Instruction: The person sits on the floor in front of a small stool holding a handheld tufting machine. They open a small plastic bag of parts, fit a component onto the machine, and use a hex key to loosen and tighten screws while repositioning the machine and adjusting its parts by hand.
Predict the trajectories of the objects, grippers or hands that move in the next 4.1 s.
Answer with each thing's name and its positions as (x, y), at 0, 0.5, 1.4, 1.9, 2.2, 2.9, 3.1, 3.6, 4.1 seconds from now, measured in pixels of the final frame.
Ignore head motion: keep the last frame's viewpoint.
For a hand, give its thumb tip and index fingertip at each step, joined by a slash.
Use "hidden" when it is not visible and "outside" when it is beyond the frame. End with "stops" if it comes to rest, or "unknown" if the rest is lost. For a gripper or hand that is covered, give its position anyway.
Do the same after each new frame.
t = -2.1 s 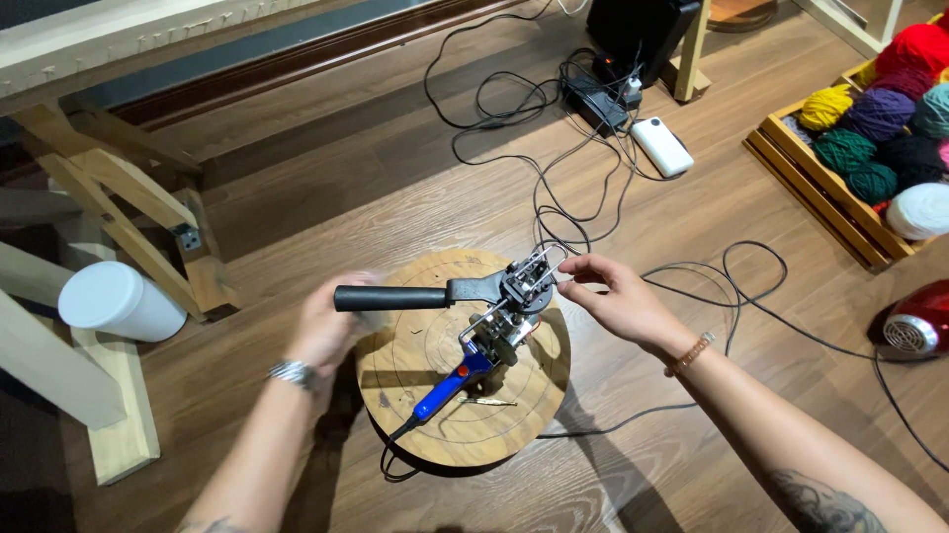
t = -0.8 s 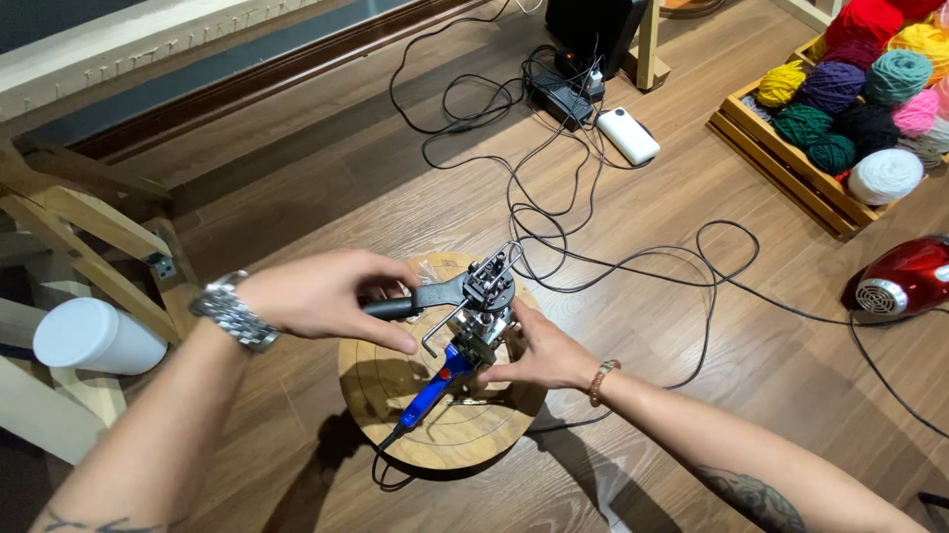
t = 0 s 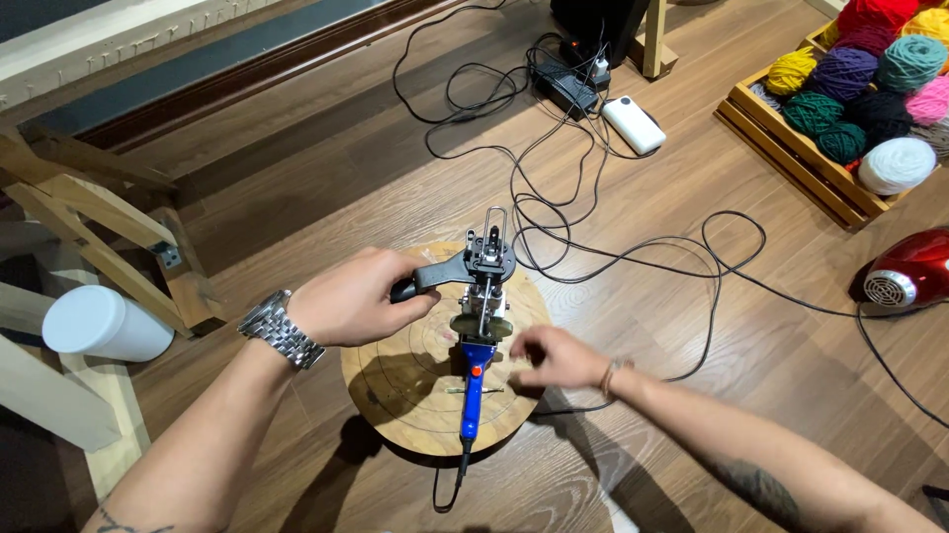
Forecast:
metal hex key: (486, 309) (486, 309) (522, 310) (521, 319) (527, 311) (527, 307) (527, 317) (530, 321) hidden
cotton swab: (480, 391) (515, 342) hidden hidden hidden hidden hidden hidden (493, 302)
left hand: (429, 307)/(413, 312) (426, 318)/(405, 329) (486, 365)/(474, 363) (492, 311)/(466, 269) (495, 301)/(459, 274) (498, 301)/(464, 279) (497, 303)/(466, 281) (516, 330)/(464, 264) (475, 337)/(456, 330)
right hand: (514, 380)/(516, 356) (538, 329)/(534, 330) (548, 319)/(535, 359) (541, 328)/(523, 379) (545, 322)/(525, 365) (542, 324)/(545, 356) (536, 339)/(557, 354) (538, 348)/(562, 370) (596, 325)/(632, 350)

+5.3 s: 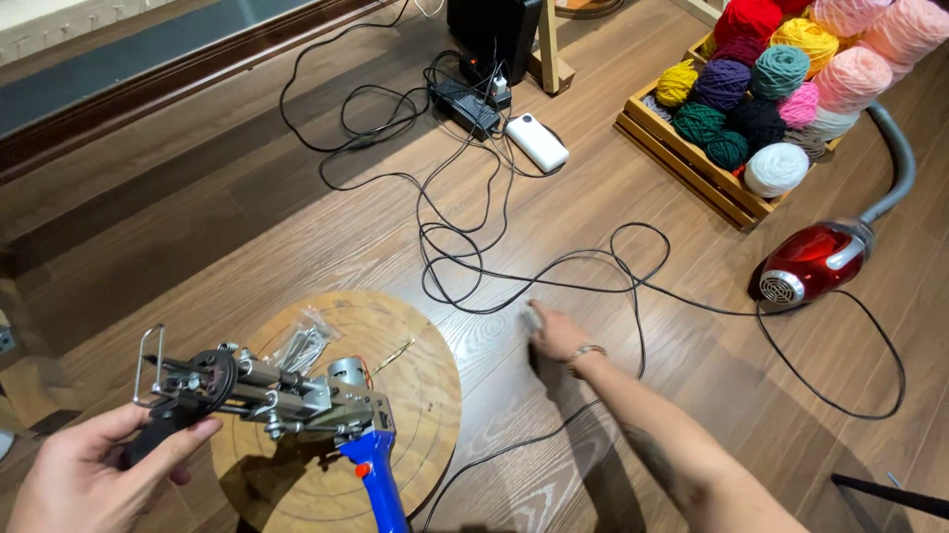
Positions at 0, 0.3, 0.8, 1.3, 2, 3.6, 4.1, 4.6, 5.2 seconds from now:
tufting gun with blue grip: (308, 407) (316, 398) (321, 394) (322, 397) (274, 341) hidden hidden (204, 236) (26, 193)
black power cord: (635, 293) (636, 288) (654, 303) (601, 299) (589, 296) (532, 227) (532, 238) (523, 232) (523, 232)
round wooden stool: (337, 415) (337, 415) (337, 415) (337, 415) (337, 415) (337, 415) (337, 415) (337, 415) (341, 395)
left hand: (207, 435)/(205, 425) (218, 411)/(203, 427) (232, 405)/(218, 430) (239, 409)/(229, 422) (128, 399)/(129, 376) unknown
right hand: (537, 335)/(529, 302) (501, 338)/(511, 331) (664, 328)/(673, 342) (530, 299)/(537, 285) (449, 279)/(456, 285) (439, 192)/(457, 198) (421, 184)/(419, 194) (417, 153)/(436, 176) (344, 294)/(365, 301)

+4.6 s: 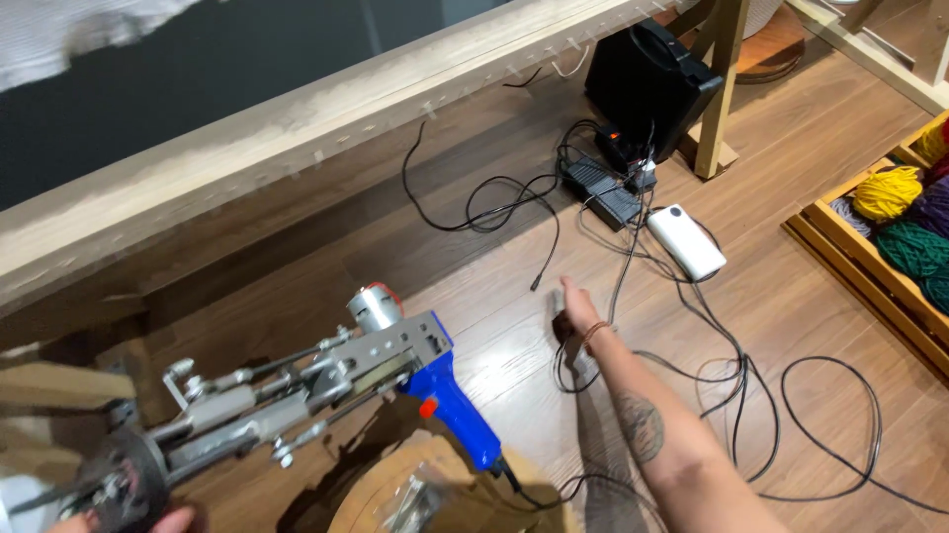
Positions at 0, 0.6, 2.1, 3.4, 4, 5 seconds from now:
tufting gun with blue grip: (329, 382) outside hidden hidden hidden outside
round wooden stool: (449, 500) (476, 530) outside stops
left hand: (111, 507)/(106, 510) outside unknown
right hand: (557, 274)/(569, 291) (476, 490)/(500, 504) outside unknown

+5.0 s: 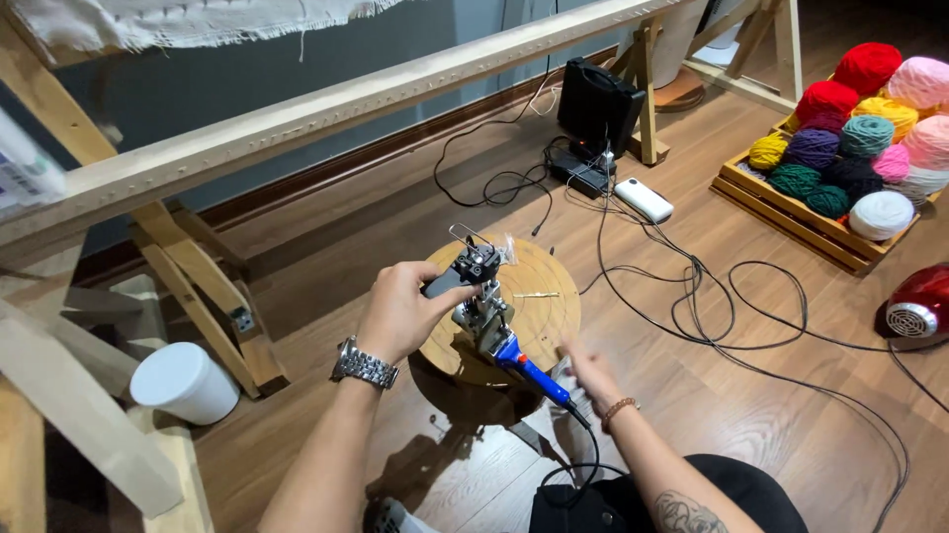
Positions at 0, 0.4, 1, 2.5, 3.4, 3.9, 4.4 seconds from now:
tufting gun with blue grip: (485, 318) (487, 326) (476, 338) (462, 348) (455, 344) stops
round wooden stool: (497, 311) (493, 322) (491, 365) stops
left hand: (474, 293)/(443, 306) (479, 293)/(438, 304) (463, 316)/(446, 317) (471, 302)/(445, 273) (462, 308)/(418, 243) stops
right hand: (557, 339)/(565, 354) (538, 388)/(540, 399) (582, 422)/(578, 423) (522, 362)/(522, 376) (490, 309)/(492, 337) (475, 316)/(496, 326) (485, 315)/(503, 317)

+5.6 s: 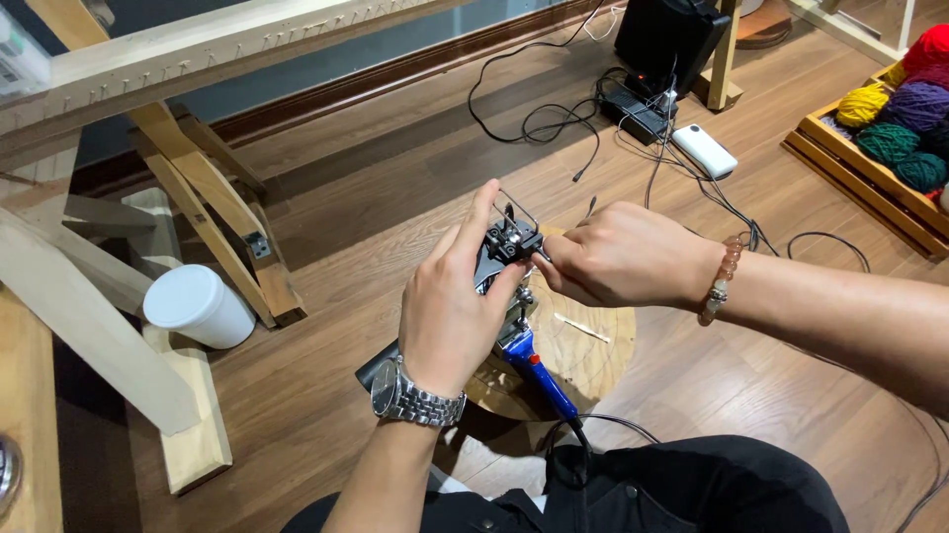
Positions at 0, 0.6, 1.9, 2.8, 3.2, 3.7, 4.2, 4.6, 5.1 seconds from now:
left hand: (519, 264)/(490, 178) (522, 260)/(490, 173) (531, 260)/(486, 177) (527, 257)/(500, 189) (531, 258)/(499, 191) (525, 260)/(499, 189) (514, 263)/(495, 191) (522, 263)/(495, 215) (526, 257)/(517, 235)
right hand: (540, 267)/(573, 260) (547, 271)/(582, 248) (559, 259)/(555, 246) (552, 288)/(540, 270) (550, 266)/(554, 258) (528, 257)/(549, 247) (519, 258)/(541, 259) (535, 255)/(542, 251) (537, 253)/(540, 255)

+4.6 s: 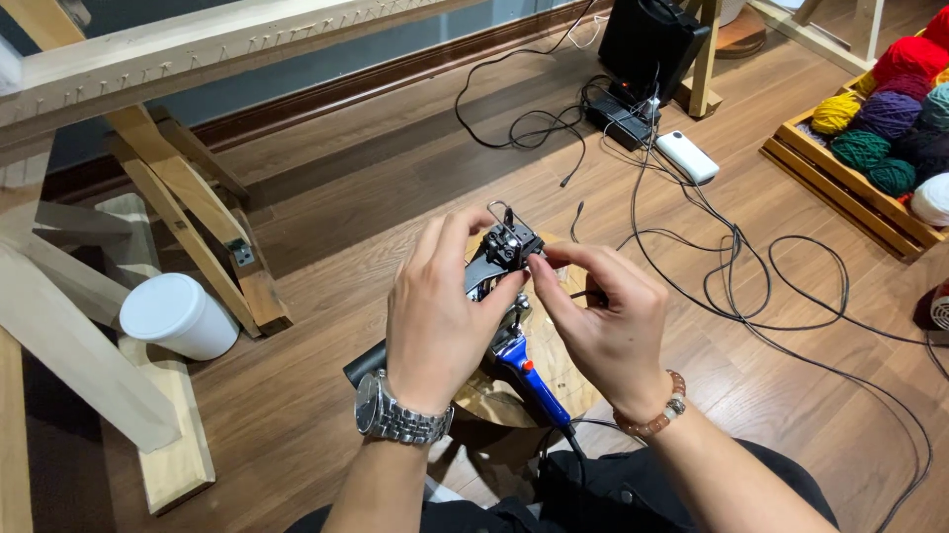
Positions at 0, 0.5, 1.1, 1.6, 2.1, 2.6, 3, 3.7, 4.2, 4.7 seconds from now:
small black clamp piece with screw: (532, 252) (531, 250) (533, 250) (533, 251) (531, 249) (533, 249) (533, 249) (543, 248) (566, 266) (577, 314)
left hand: (521, 271)/(492, 223) (525, 265)/(515, 243) (522, 272)/(517, 252) (521, 272)/(518, 251) (524, 271)/(519, 252) (522, 272)/(521, 251) (522, 272)/(518, 255) (528, 275)/(518, 253) (527, 272)/(519, 252) (524, 268)/(519, 269)
right hand: (534, 263)/(541, 259) (536, 261)/(539, 262) (540, 255)/(542, 257) (536, 259)/(539, 257) (541, 255)/(543, 256) (543, 256)/(537, 263) (541, 255)/(542, 257) (545, 257)/(551, 245) (570, 270)/(569, 263) (577, 309)/(583, 302)

